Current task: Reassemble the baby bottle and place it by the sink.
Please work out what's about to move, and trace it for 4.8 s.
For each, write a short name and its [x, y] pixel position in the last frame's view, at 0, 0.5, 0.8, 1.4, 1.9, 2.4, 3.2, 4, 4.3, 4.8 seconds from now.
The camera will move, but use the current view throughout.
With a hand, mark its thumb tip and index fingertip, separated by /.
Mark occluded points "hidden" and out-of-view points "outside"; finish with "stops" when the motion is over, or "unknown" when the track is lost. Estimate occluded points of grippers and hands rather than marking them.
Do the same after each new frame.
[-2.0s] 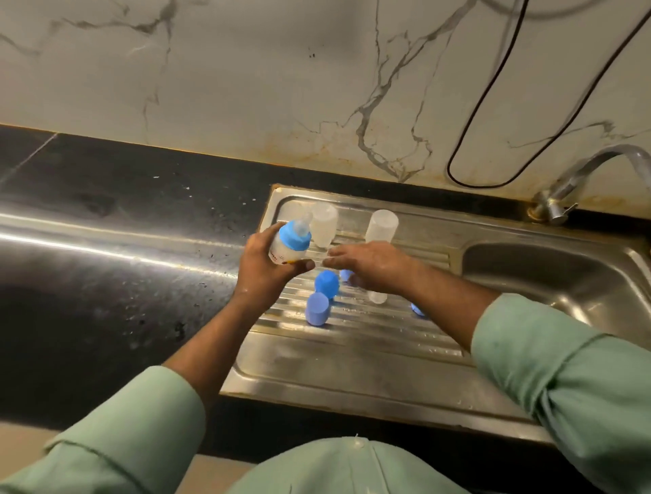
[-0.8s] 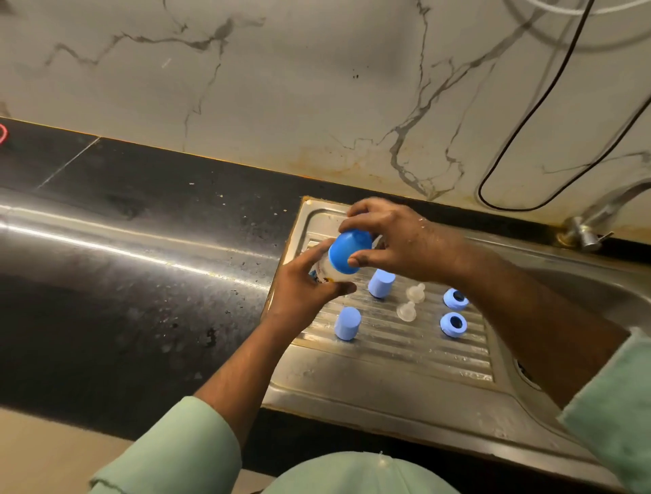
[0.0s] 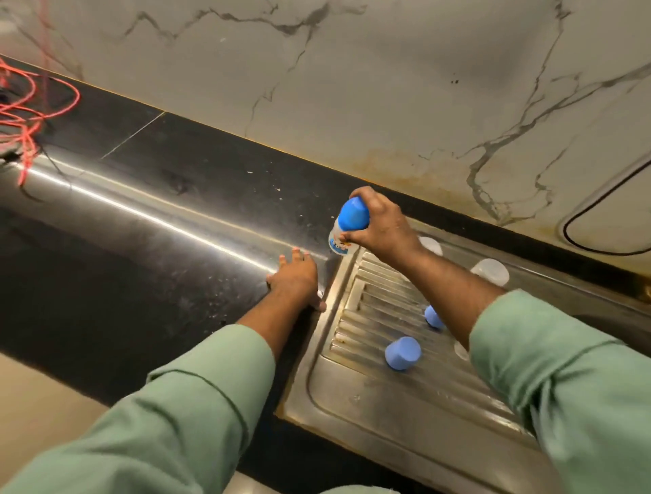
printed baby bottle with blue collar: [342, 235] [327, 230] stops
bright blue dome cap: [353, 214] [331, 209] stops
light blue screw ring: [534, 384] [534, 384] [534, 384] [534, 384] [525, 376] outside [614, 397] [600, 379] [594, 383] [581, 389]
clear silicone nipple: [461, 350] [461, 350] [461, 350] [461, 350] hidden hidden hidden [576, 373] [557, 371] [548, 375]
left hand: [327, 307]/[304, 249] [321, 308]/[305, 257] [323, 307]/[303, 252] [450, 326]/[461, 307] [478, 361]/[478, 337] [521, 347]/[520, 345] [572, 389]/[583, 394] [577, 358]/[589, 375] [564, 369]/[579, 373] [548, 363]/[563, 378]
right hand: [340, 235]/[350, 197] [324, 228]/[328, 186] [324, 229]/[350, 161] [516, 347]/[519, 354] [522, 386]/[512, 357] [625, 378]/[633, 358] [563, 403]/[623, 355] [565, 389]/[582, 340] [554, 393]/[564, 350] [548, 396]/[562, 355]

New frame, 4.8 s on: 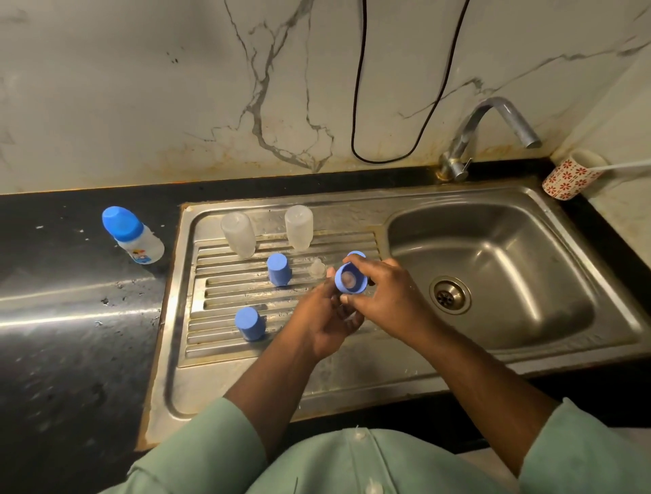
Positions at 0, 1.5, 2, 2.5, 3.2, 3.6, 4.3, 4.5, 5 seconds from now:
frosted bottle body: [299, 227] [327, 190] [340, 262] [352, 282] [339, 272] [339, 283] [240, 254] [243, 260] [271, 259]
light blue screw ring: [351, 279] [373, 250] [384, 249] [393, 286] [364, 262] [367, 274] [244, 233] [241, 241] [273, 239]
clear silicone nipple: [350, 279] [390, 252] [404, 245] [395, 251] [383, 259] [332, 245] [252, 223] [245, 234] [279, 228]
light blue cylindrical cap: [279, 269] [279, 269] [279, 269] [279, 269] [279, 269] [279, 269] [279, 269] [274, 275] [347, 230]
left hand: [345, 270]/[360, 276] [334, 201]/[314, 183] [331, 240]/[336, 268] [350, 302]/[358, 250] [347, 300]/[349, 260] [350, 309]/[347, 271] [263, 263]/[234, 234] [267, 264]/[239, 236] [292, 267]/[267, 232]
right hand: [342, 296]/[342, 259] [362, 268]/[381, 243] [382, 273]/[375, 233] [381, 249]/[369, 279] [357, 270]/[359, 246] [357, 290]/[359, 256] [290, 263]/[285, 237] [279, 288]/[262, 269] [351, 239]/[343, 213]

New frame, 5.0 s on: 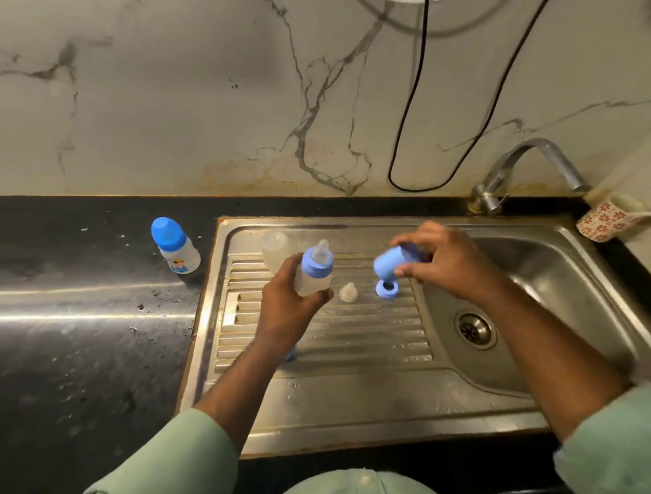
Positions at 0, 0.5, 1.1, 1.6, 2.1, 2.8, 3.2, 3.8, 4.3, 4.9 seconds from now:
frosted bottle body: [311, 281] [337, 288] [221, 289] [173, 289] stops
light blue screw ring: [387, 288] [387, 288] [387, 288] [387, 288] [383, 290] [426, 223] [387, 283] [356, 291] [332, 300] [341, 305]
clear silicone nipple: [348, 292] [348, 292] [348, 292] [348, 292] [348, 292] [361, 218] [365, 262] [347, 279] [329, 302] [344, 308]
light blue cylindrical cap: [396, 261] [361, 267] [212, 259] [156, 263] [151, 265] stops
left hand: [332, 291]/[311, 255] [352, 302]/[332, 256] [241, 293]/[217, 270] [186, 291]/[160, 270] [343, 300]/[346, 267] [375, 226]/[365, 213] [371, 261]/[363, 270] [318, 268]/[326, 267] [301, 280]/[329, 291] [344, 308]/[357, 317]
right hand: [396, 269]/[388, 242] [367, 271]/[351, 236] [272, 341]/[266, 276] [262, 319]/[267, 280] [372, 293]/[367, 280] [421, 236]/[425, 211] [385, 295]/[390, 265] [350, 308]/[364, 272] [324, 319]/[338, 282] [335, 330]/[346, 271]

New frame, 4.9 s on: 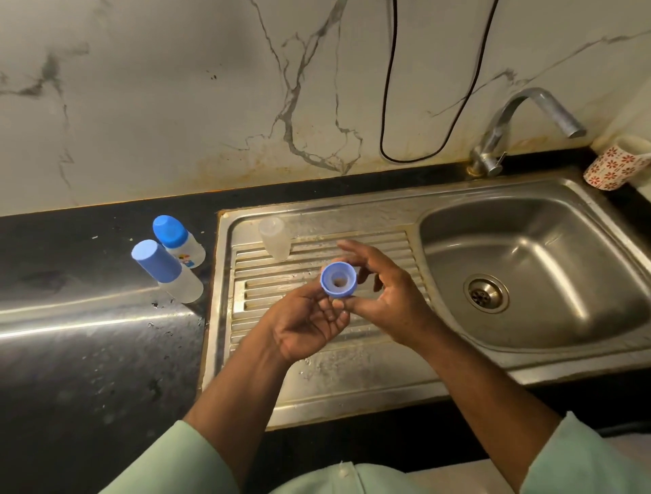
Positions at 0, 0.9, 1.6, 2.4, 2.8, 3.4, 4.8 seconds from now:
light blue screw ring: [339, 279] [308, 293] [307, 286] [344, 271] [336, 281] [328, 269] [294, 279]
clear silicone nipple: [339, 280] [306, 293] [305, 285] [331, 278] [331, 283] [326, 270] [290, 280]
left hand: [340, 281]/[353, 288] [306, 277]/[312, 279] [309, 275]/[326, 283] [327, 236]/[326, 257] [332, 241]/[316, 257] [309, 254]/[323, 276] [303, 268]/[315, 278]
right hand: [332, 303]/[336, 244] [291, 291]/[292, 272] [298, 284]/[290, 271] [351, 261]/[340, 248] [341, 269]/[329, 269] [328, 267]/[320, 252] [280, 273]/[279, 253]

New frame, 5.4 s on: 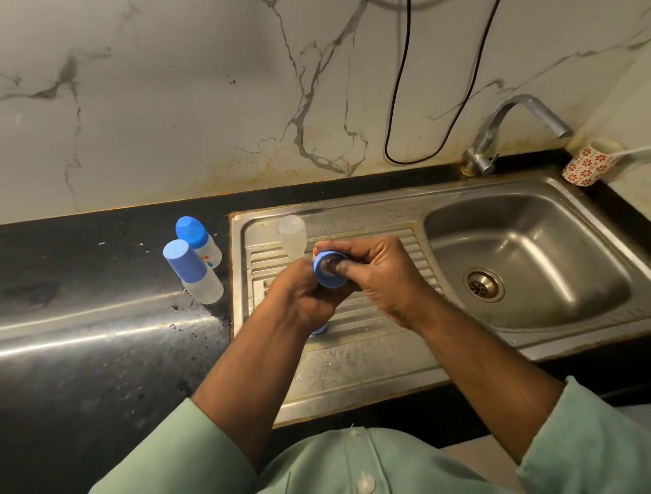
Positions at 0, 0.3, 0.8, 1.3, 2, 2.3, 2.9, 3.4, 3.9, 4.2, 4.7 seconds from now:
frosted bottle body: [292, 236] [292, 236] [292, 236] [292, 236] [292, 236] [292, 236] [304, 230] [315, 224] [325, 246] [327, 246] [341, 255]
light blue screw ring: [332, 269] [329, 269] [332, 270] [336, 268] [339, 265] [358, 263] [377, 248] [385, 231] [369, 223] [373, 229] [381, 242]
clear silicone nipple: [331, 268] [328, 268] [330, 269] [334, 266] [337, 264] [345, 258] [372, 238] [404, 229] [389, 217] [394, 223] hidden
left hand: [340, 262]/[351, 261] [338, 260]/[351, 264] [338, 264]/[353, 264] [332, 264]/[347, 267] [332, 261]/[340, 264] [340, 250]/[340, 249] [313, 251]/[309, 204] [306, 215]/[297, 216] [305, 227]/[303, 248] [309, 227]/[308, 252] [344, 245]/[340, 208]
right hand: [330, 261]/[322, 244] [327, 256]/[321, 241] [324, 261]/[320, 246] [333, 267]/[322, 245] [333, 260]/[324, 246] [343, 277]/[346, 239] [362, 260]/[370, 243] [380, 238]/[396, 222] [371, 238]/[368, 205] [375, 248]/[372, 214] [382, 225]/[372, 231]

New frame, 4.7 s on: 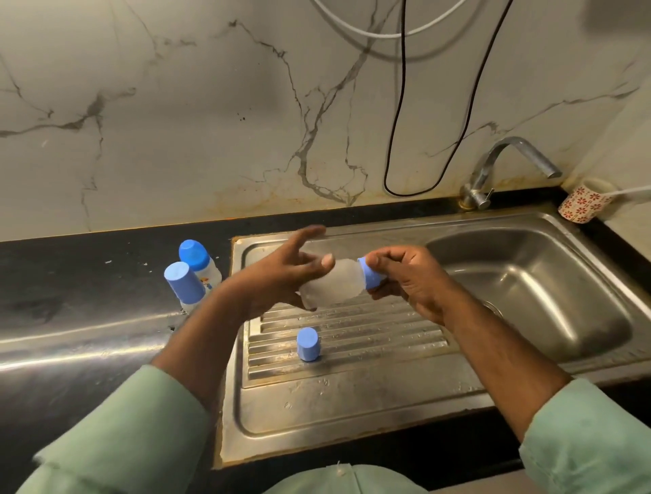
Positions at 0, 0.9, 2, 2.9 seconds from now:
frosted bottle body: [332, 283] [333, 304] [279, 303] [287, 318]
light blue screw ring: [371, 272] [357, 287] [300, 288] hidden
light blue cylindrical cap: [308, 343] [308, 343] [355, 270] [307, 287]
left hand: [334, 273]/[334, 238] [353, 327]/[348, 299] [301, 317]/[284, 283] [320, 329]/[300, 296]
right hand: [372, 256]/[364, 261] [341, 285]/[349, 279] [357, 276]/[352, 258] [308, 290]/[313, 255]

